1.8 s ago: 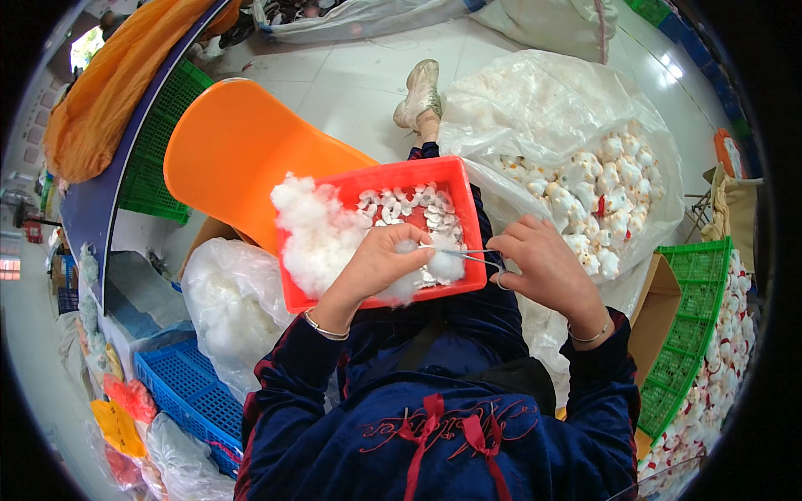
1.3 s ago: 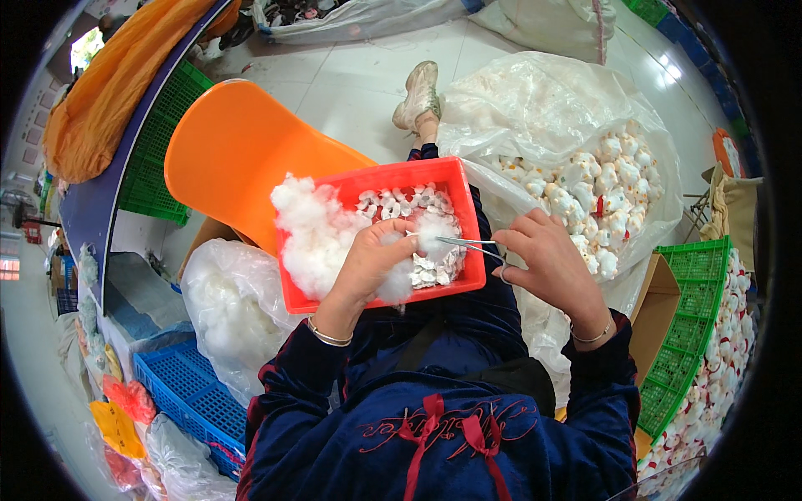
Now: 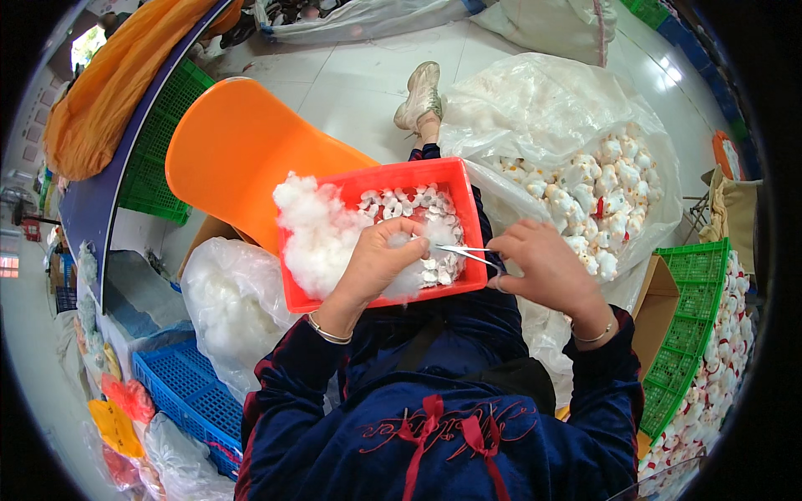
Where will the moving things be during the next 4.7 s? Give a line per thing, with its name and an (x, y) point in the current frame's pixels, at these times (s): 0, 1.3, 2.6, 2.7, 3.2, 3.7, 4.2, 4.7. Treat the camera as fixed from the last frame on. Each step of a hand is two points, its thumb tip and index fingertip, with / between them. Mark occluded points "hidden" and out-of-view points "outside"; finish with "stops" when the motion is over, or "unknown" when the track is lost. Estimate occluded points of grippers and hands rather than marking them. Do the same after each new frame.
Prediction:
metal forceps: (469, 253) (470, 243) (460, 245) (461, 247) (456, 251) (449, 248) (453, 259) (426, 257)
wad of white cotton stuffing: (403, 279) (395, 280) (398, 283) (397, 283) (399, 286) (391, 278) (399, 276) (412, 255)
small white fabric piece: (417, 238) (414, 233) (419, 240) (418, 239) (420, 241) (408, 233) (419, 234) (408, 208)
left hand: (424, 243)/(425, 242) (413, 234)/(418, 232) (412, 243)/(416, 238) (411, 243)/(417, 239) (418, 241)/(422, 237) (403, 231)/(410, 229) (414, 235)/(421, 229) (408, 223)/(405, 205)
right hand: (498, 286)/(496, 255) (508, 266)/(498, 243) (495, 281)/(487, 226) (498, 279)/(489, 228) (495, 274)/(486, 251) (478, 285)/(476, 247) (477, 299)/(484, 282) (421, 291)/(432, 285)

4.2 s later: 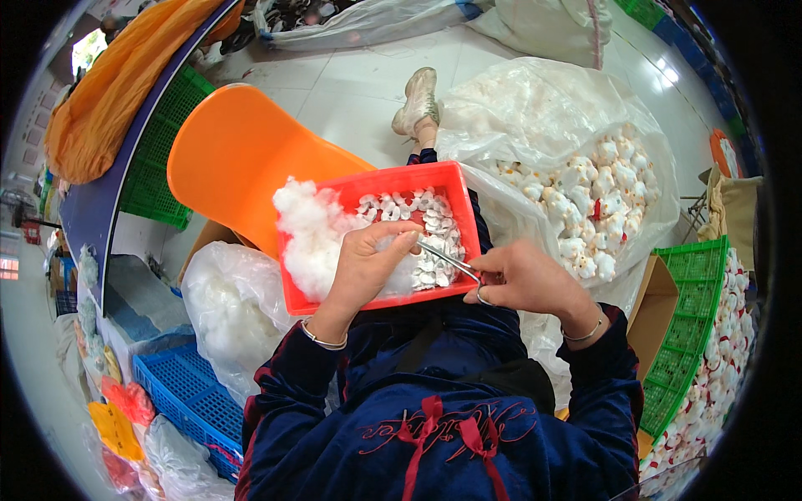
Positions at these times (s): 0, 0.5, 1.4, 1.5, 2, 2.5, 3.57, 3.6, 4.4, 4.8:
metal forceps: (450, 261) (424, 258) (433, 236) (433, 236) (443, 236) (454, 242) (453, 248) (453, 248) (459, 248) (455, 256)
wad of white cotton stuffing: (397, 277) (410, 257) (397, 256) (398, 256) (401, 269) (389, 269) (397, 278) stops
small white fabric piece: (416, 235) (405, 211) (398, 208) (398, 209) (409, 212) (410, 229) (417, 237) (418, 237) (417, 233) (411, 238)
left hand: (411, 237)/(418, 231) (405, 225)/(402, 208) (399, 219)/(397, 214) (399, 219)/(398, 214) (417, 232)/(420, 225) (402, 226)/(409, 224) (411, 238)/(415, 233) (412, 240)/(416, 236) (409, 233)/(413, 229) (403, 236)/(406, 233)
right hand: (474, 299)/(481, 282) (419, 292)/(430, 287) (452, 283)/(466, 242) (453, 281)/(465, 246) (455, 276)/(461, 251) (488, 278)/(484, 240) (489, 278)/(484, 253) (489, 278)/(483, 254) (496, 279)/(489, 253) (487, 287)/(491, 268)

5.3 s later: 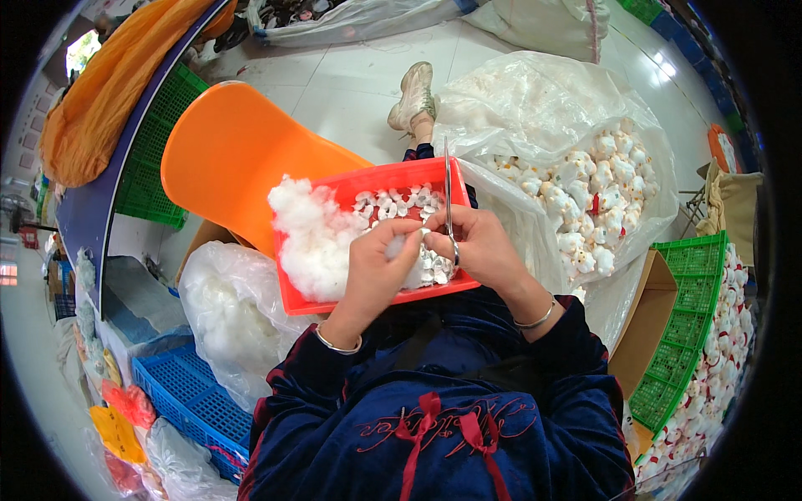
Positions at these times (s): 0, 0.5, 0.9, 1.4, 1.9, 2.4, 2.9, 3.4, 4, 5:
metal forceps: (449, 200) (457, 208) (454, 213) (415, 251) (411, 255) (493, 236) (505, 230) (491, 235) (431, 217) (410, 223)
wad of white cotton stuffing: (409, 267) (412, 276) (408, 283) (391, 254) (396, 256) (347, 273) (350, 288) (353, 288) (388, 279) hidden
small white fabric piece: (425, 233) (428, 237) (429, 247) (383, 212) (391, 214) (358, 216) hidden hidden hidden hidden
small white fabric piece: hidden hidden hidden hidden hidden hidden hidden (405, 241) (419, 247) (380, 204)
left hand: (415, 238)/(417, 226) (421, 245)/(421, 234) (428, 254)/(428, 246) (386, 215)/(381, 213) (390, 222)/(384, 216) (353, 227)/(351, 220) (379, 251)/(372, 244) (397, 245)/(398, 238) (412, 253)/(408, 248) (382, 208)/(390, 209)
right hand: (427, 242)/(429, 236) (434, 244)/(438, 237) (434, 252)/(443, 243) (414, 296)/(435, 285) (395, 293)/(412, 303) (488, 276)/(491, 268) (491, 268)/(493, 255) (480, 271)/(483, 260) (426, 253)/(432, 236) (438, 262)/(441, 247)

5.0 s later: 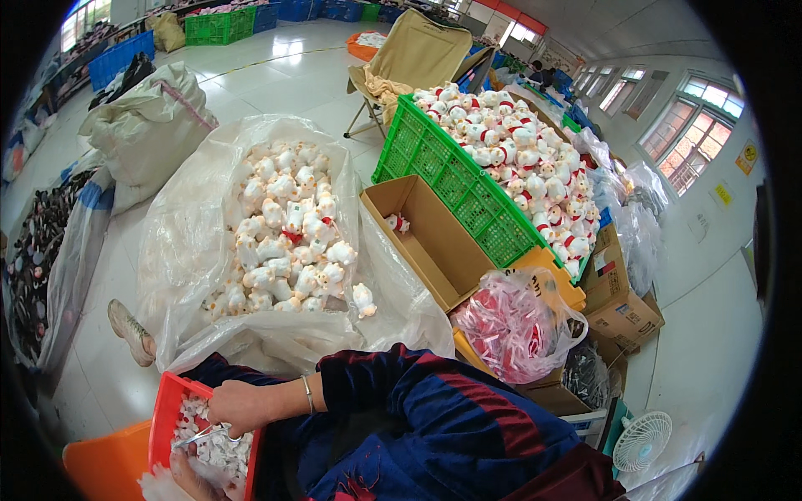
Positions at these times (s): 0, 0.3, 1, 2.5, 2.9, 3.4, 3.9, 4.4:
metal forceps: (198, 436) (201, 432) (204, 429) (206, 457) (210, 449) (239, 442) (254, 417) (254, 423)
wad of white cotton stuffing: hidden hidden hidden (215, 482) (210, 474) (232, 488) (214, 498) (234, 487)
small white fabric piece: (177, 445) (176, 444) (177, 446) (175, 465) (183, 457) (213, 451) hidden hidden
left hand: (179, 447)/(185, 440) (176, 447)/(183, 438) (182, 450)/(190, 447) (174, 474)/(167, 466) (180, 464)/(177, 460) (215, 460)/(210, 446) (196, 478)/(193, 478) (216, 461)/(214, 459)
right hand: (238, 432)/(228, 423) (240, 429)/(231, 420) (244, 431)/(221, 416) (242, 464)/(231, 450) (250, 466)/(236, 442) (264, 448)/(255, 436) (279, 425)/(273, 416) (282, 422)/(279, 413)

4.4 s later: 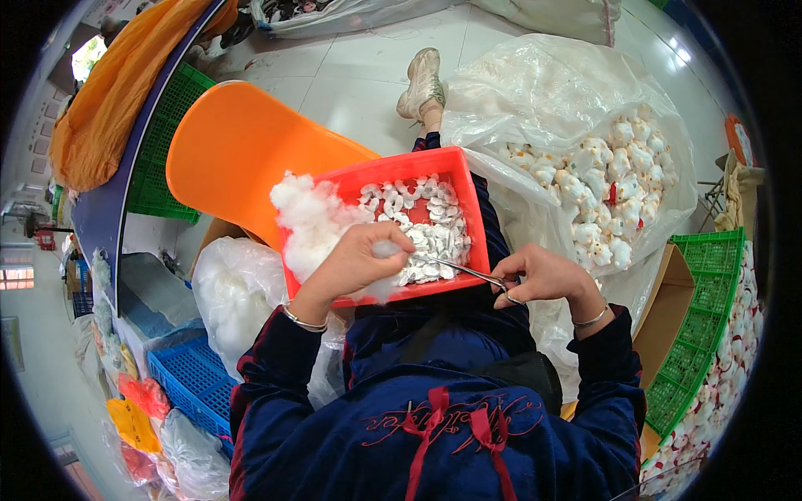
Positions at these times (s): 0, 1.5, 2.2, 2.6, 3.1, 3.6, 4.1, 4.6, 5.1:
metal forceps: (474, 273) (455, 259) (456, 260) (456, 261) (451, 259) (461, 288) (470, 283) stops
wad of white cotton stuffing: (380, 284) (393, 273) (392, 281) (397, 279) (409, 267) (392, 302) (396, 301) (393, 301) (378, 310)
small white fabric piece: (412, 254) (414, 232) (418, 237) (421, 236) (420, 232) (433, 277) hidden hidden hidden
left hand: (400, 252)/(402, 249) (410, 235)/(411, 233) (411, 235)/(417, 238) (414, 237)/(416, 237) (416, 239)/(413, 231) (427, 277)/(428, 276) (431, 272)/(435, 254) (418, 282)/(424, 274) (412, 282)/(422, 279)
right hand: (498, 305)/(499, 294) (478, 300)/(490, 280) (473, 299)/(479, 277) (474, 309)/(479, 276) (460, 302)/(472, 281) (481, 316)/(476, 302) (492, 318)/(492, 304) (490, 319)/(489, 307) (494, 325)/(493, 309)

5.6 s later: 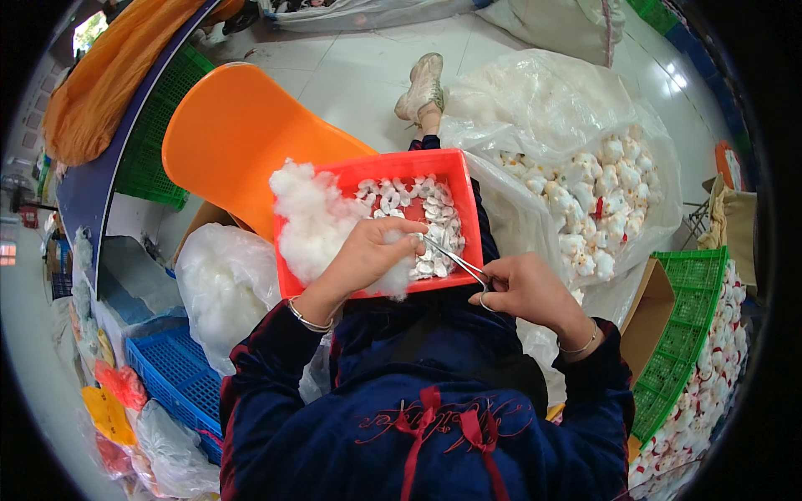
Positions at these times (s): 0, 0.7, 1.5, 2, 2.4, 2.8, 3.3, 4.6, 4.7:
metal forceps: (457, 259) (480, 252) (466, 247) (455, 250) (452, 250) (435, 260) (460, 240) stops
wad of white cotton stuffing: (393, 278) (396, 271) (404, 260) (415, 261) (395, 250) (398, 239) (398, 253) (406, 256) (405, 256)
small white fabric piece: (422, 237) (424, 237) (420, 217) (420, 219) (403, 196) (403, 194) (416, 211) (416, 225) (415, 225)
left hand: (416, 243)/(425, 231) (416, 246)/(414, 237) (418, 221)/(420, 214) (420, 226)/(421, 216) (397, 196)/(404, 202) (392, 188)/(400, 191) (412, 211)/(415, 208) (420, 234)/(421, 226) (422, 238)/(424, 229)
right hand: (477, 304)/(494, 290) (509, 291)/(518, 275) (487, 293)/(494, 269) (466, 297)/(482, 281) (464, 298)/(472, 260) (454, 297)/(452, 264) (479, 274)/(477, 247) (473, 286)/(473, 254) (472, 281)/(473, 255)

